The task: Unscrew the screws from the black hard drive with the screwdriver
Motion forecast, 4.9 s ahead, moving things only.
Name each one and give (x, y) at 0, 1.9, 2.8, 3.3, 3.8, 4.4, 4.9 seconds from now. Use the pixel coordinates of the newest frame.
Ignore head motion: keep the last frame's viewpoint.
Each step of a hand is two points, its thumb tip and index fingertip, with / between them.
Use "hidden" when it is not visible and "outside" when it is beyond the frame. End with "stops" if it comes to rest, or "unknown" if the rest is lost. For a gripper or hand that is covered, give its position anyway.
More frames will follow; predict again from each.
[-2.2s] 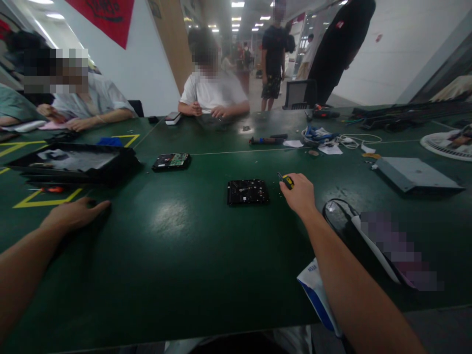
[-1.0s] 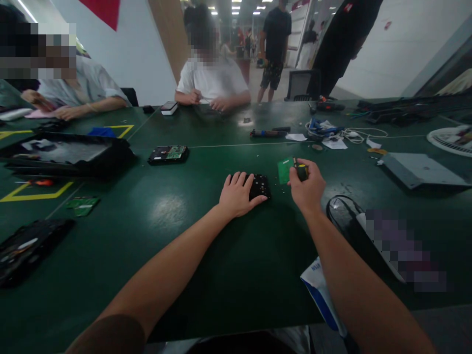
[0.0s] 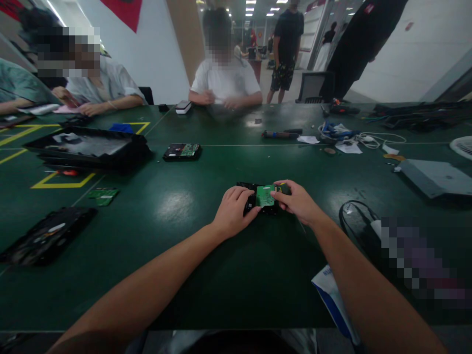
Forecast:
yellow and black screwdriver: (284, 189) (306, 179) (302, 189) (292, 192) (289, 191) (300, 185) (298, 186)
left hand: (259, 209)/(257, 192) (265, 217)/(270, 198) (265, 218)/(271, 202) stops
right hand: (271, 191)/(273, 183) (299, 176)/(296, 171) (294, 188)/(294, 189) (281, 195)/(284, 191) (283, 188)/(280, 185) (296, 184)/(295, 185) (292, 186)/(292, 185)

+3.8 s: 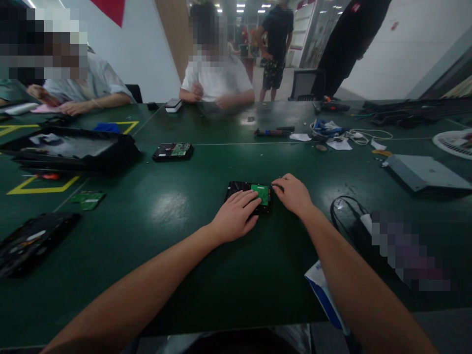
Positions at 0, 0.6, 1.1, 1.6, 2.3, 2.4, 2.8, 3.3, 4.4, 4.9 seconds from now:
yellow and black screwdriver: (282, 188) (292, 182) (290, 183) (290, 185) (290, 188) (290, 188) (291, 185) (292, 184) (290, 185) (278, 192)
black hard drive: (249, 196) (249, 196) (249, 196) (249, 196) (249, 196) (249, 196) (249, 196) (250, 197) (246, 207) (250, 208)
green circuit board: (260, 195) (260, 195) (260, 195) (260, 195) (260, 195) (260, 195) (260, 195) (259, 195) (247, 194) (249, 193)
left hand: (257, 216)/(263, 200) (257, 216)/(263, 199) (257, 216)/(263, 200) (257, 217)/(262, 200) (257, 216)/(263, 199) (257, 216)/(264, 199) (256, 216)/(263, 201) (256, 211)/(249, 188) (249, 231)/(240, 204) (237, 230)/(248, 188)
right hand: (275, 185)/(273, 183) (288, 181)/(288, 182) (285, 183)/(284, 182) (283, 186)/(283, 186) (286, 188)/(287, 190) (287, 187)/(288, 189) (287, 186)/(289, 186) (287, 183)/(287, 184) (285, 185)/(283, 183) (267, 195)/(265, 195)

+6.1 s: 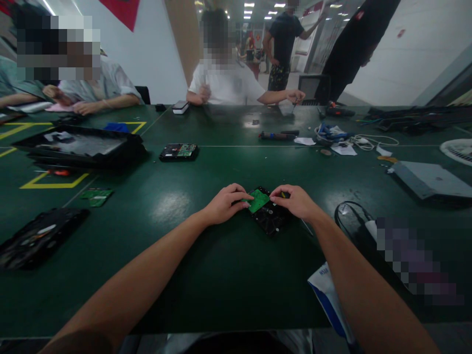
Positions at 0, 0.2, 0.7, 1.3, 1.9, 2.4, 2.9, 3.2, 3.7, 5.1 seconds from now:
left hand: (248, 204)/(255, 198) (248, 205)/(254, 194) (248, 206)/(253, 195) (249, 205)/(253, 195) (248, 206)/(252, 195) (248, 206)/(252, 195) (246, 194)/(248, 196) (247, 197)/(248, 198) (246, 195)/(245, 198) (248, 192)/(246, 196)

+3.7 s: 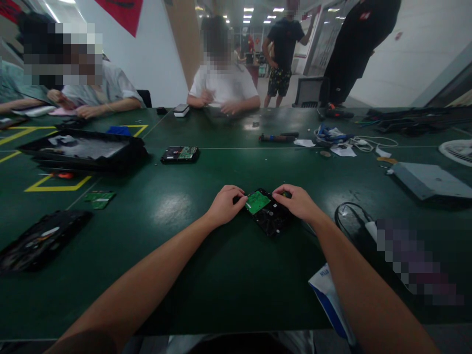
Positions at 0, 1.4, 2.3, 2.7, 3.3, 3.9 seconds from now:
yellow and black screwdriver: (286, 195) (282, 196) (290, 190) (296, 171) (294, 173) (299, 169)
left hand: (247, 197)/(246, 200) (249, 194)/(247, 198) (248, 193)/(246, 197) (249, 194)/(246, 196) (256, 226)/(264, 206) (254, 226)/(263, 206)
right hand: (275, 194)/(274, 195) (273, 198)/(268, 196) (280, 190)/(279, 189) (292, 169)/(286, 161) (286, 174)/(290, 161) (291, 175)/(309, 151)

